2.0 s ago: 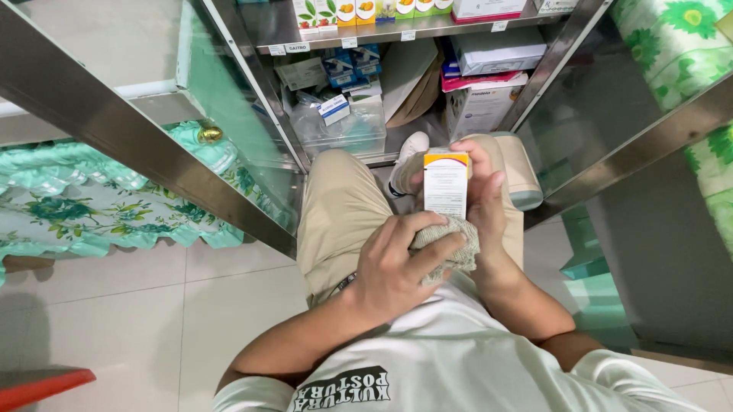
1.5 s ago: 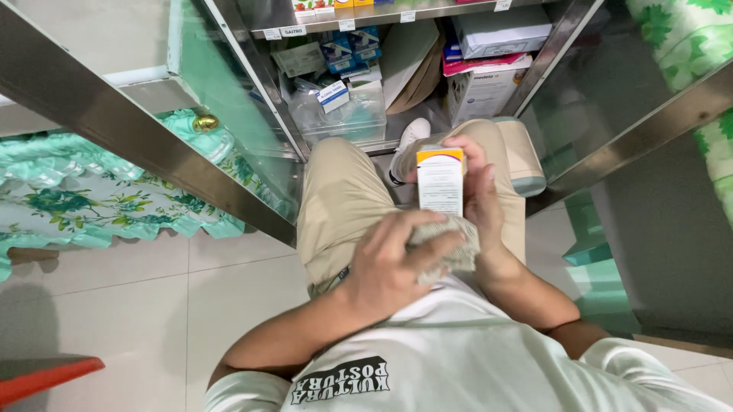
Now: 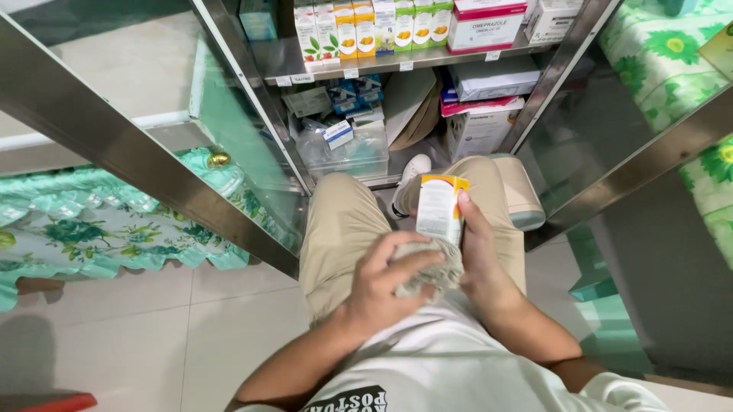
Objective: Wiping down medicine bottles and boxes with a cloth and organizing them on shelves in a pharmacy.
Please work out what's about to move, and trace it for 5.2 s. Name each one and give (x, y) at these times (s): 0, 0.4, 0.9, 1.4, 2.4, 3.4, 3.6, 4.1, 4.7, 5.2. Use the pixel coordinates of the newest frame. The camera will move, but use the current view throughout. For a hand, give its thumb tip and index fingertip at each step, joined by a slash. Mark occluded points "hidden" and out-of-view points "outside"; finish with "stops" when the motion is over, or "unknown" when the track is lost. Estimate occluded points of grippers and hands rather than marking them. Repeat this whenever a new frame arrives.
gray-beige cleaning cloth: (433, 268) (442, 258) (449, 262) (425, 232) (444, 241) (356, 237) (361, 264) (401, 251) (385, 138) (380, 122)
orange and white medicine box: (441, 217) (450, 216) (455, 220) (435, 245) (446, 216) (416, 223) (415, 227) (411, 171) (395, 65) (385, 51)
left hand: (438, 281)/(440, 255) (453, 272)/(459, 245) (457, 275)/(464, 250) (432, 247)/(438, 218) (442, 253)/(455, 222) (383, 245)/(370, 233) (376, 253)/(367, 241) (405, 227)/(393, 198) (387, 104)/(380, 89) (382, 82)/(378, 67)
right hand: (468, 196)/(437, 196) (498, 196)/(448, 176) (515, 211)/(463, 189) (470, 214)/(442, 199) (502, 214)/(465, 184) (442, 243)/(402, 195) (452, 210)/(407, 199) (444, 224)/(420, 217) (393, 102)/(398, 87) (389, 81)/(392, 64)

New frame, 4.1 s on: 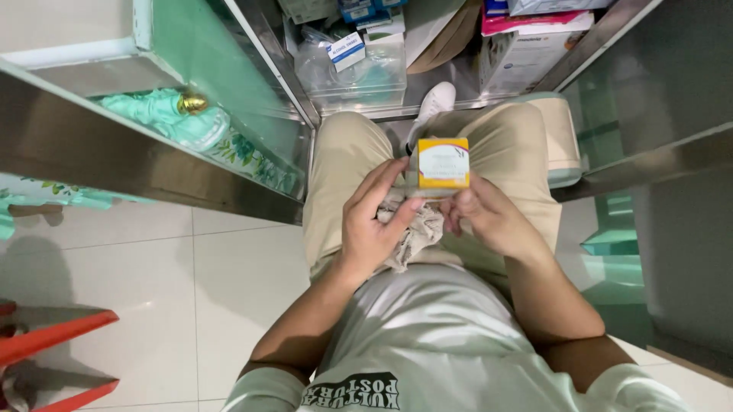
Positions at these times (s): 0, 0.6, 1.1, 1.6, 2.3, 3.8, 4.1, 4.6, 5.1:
gray-beige cleaning cloth: (412, 227) (401, 64) (395, 39) (395, 44) (401, 33) (374, 60) (387, 82) outside outside
orange and white medicine box: (442, 166) outside outside outside outside outside stops
left hand: (419, 198)/(406, 161) (407, 16)/outside outside outside outside (341, 36)/(347, 32) (392, 74)/(379, 63) outside outside
right hand: (467, 192)/(438, 177) (415, 13)/outside outside outside outside (397, 32)/(409, 28) (389, 76)/(399, 52) outside outside

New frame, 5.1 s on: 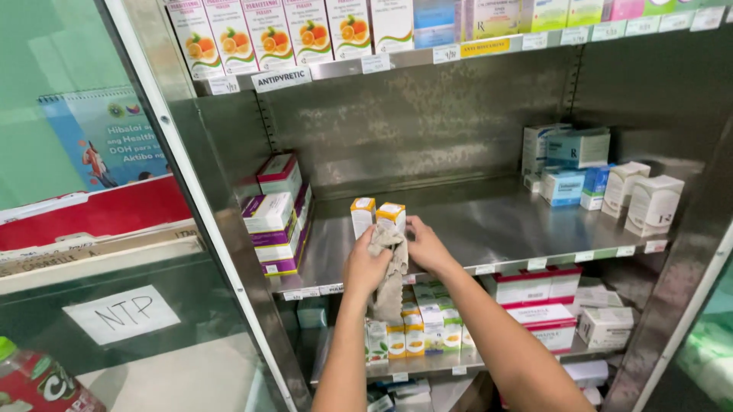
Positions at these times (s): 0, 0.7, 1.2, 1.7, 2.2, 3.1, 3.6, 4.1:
gray-beige cleaning cloth: (388, 265) outside outside outside outside outside outside outside
orange and white medicine box: (392, 224) outside outside outside outside outside outside outside
left hand: (390, 252)/(375, 227) outside outside unknown
right hand: (392, 244)/(397, 223) outside outside outside outside outside outside outside

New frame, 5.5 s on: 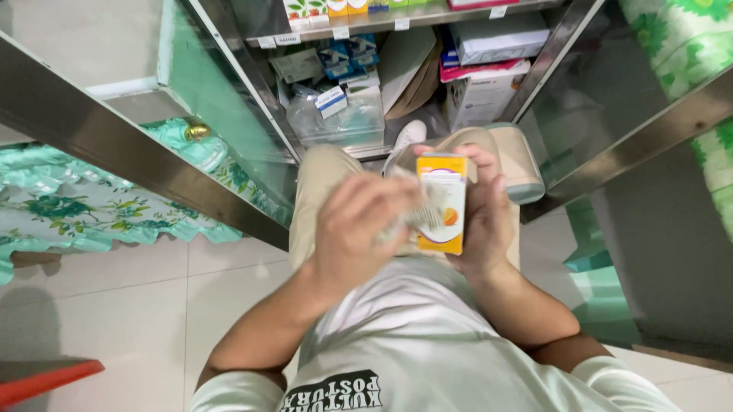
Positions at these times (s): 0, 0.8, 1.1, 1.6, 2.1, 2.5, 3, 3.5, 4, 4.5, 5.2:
gray-beige cleaning cloth: (415, 206) (425, 257) (395, 254) (381, 249) (409, 246) (534, 183) (582, 211) (595, 199) (590, 195) (574, 192) (561, 207)
orange and white medicine box: (441, 204) (434, 197) (405, 209) (378, 198) (404, 192) (524, 214) (571, 223) (578, 231) (560, 238) (550, 229) (539, 224)
left hand: (411, 217)/(424, 197) (420, 270)/(431, 250) (400, 265)/(403, 239) (393, 260)/(389, 232) (414, 258)/(414, 229) (527, 203)/(547, 165) (580, 229)/(609, 195) (585, 208)/(618, 182) (576, 211)/(613, 179) (552, 208)/(594, 175) (547, 212)/(581, 192)
right hand: (508, 179)/(464, 149) (465, 183)/(450, 147) (439, 180)/(404, 182) (393, 164)/(353, 175) (423, 162)/(395, 146) (565, 165)/(541, 145) (631, 200)/(611, 172) (634, 213)/(613, 186) (613, 208)/(591, 181) (596, 206)/(575, 176) (586, 194)/(539, 168)

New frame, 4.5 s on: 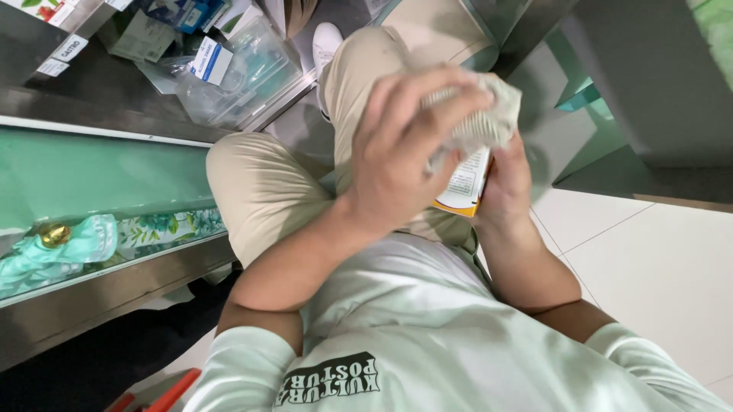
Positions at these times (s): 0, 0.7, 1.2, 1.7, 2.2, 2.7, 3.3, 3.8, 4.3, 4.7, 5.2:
gray-beige cleaning cloth: (475, 118) (461, 151) (340, 157) (204, 99) (130, 21) (136, 21) (130, 18) (133, 20) (139, 25) (114, 22) outside
orange and white medicine box: (470, 162) (458, 156) (388, 128) (212, 35) outside outside outside outside outside outside outside
left hand: (461, 140)/(486, 95) (452, 154)/(472, 133) (383, 167)/(348, 130) (240, 94)/(172, 66) (155, 18)/outside (149, 17)/outside (149, 13)/outside (150, 16)/(103, 0) (160, 21)/(114, 4) (134, 10)/outside outside
right hand: (514, 117)/(486, 70) (500, 99)/(438, 75) (431, 128)/(399, 84) (234, 79)/(222, 15) outside outside outside outside outside outside outside

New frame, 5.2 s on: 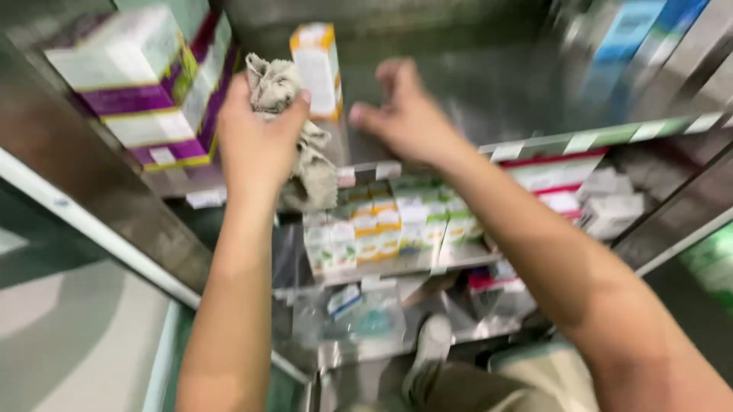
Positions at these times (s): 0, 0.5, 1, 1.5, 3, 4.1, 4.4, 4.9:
gray-beige cleaning cloth: (292, 132) (298, 124) (309, 124) outside outside outside outside outside
orange and white medicine box: (317, 71) (321, 63) (335, 67) outside outside outside outside outside
left hand: (307, 98)/(271, 79) (317, 75)/(301, 74) (329, 82)/(314, 75) outside/(492, 367) outside outside outside outside
right hand: (352, 114)/(380, 77) (322, 96)/(350, 39) (328, 92)/(349, 52) outside/(556, 334) outside outside outside outside

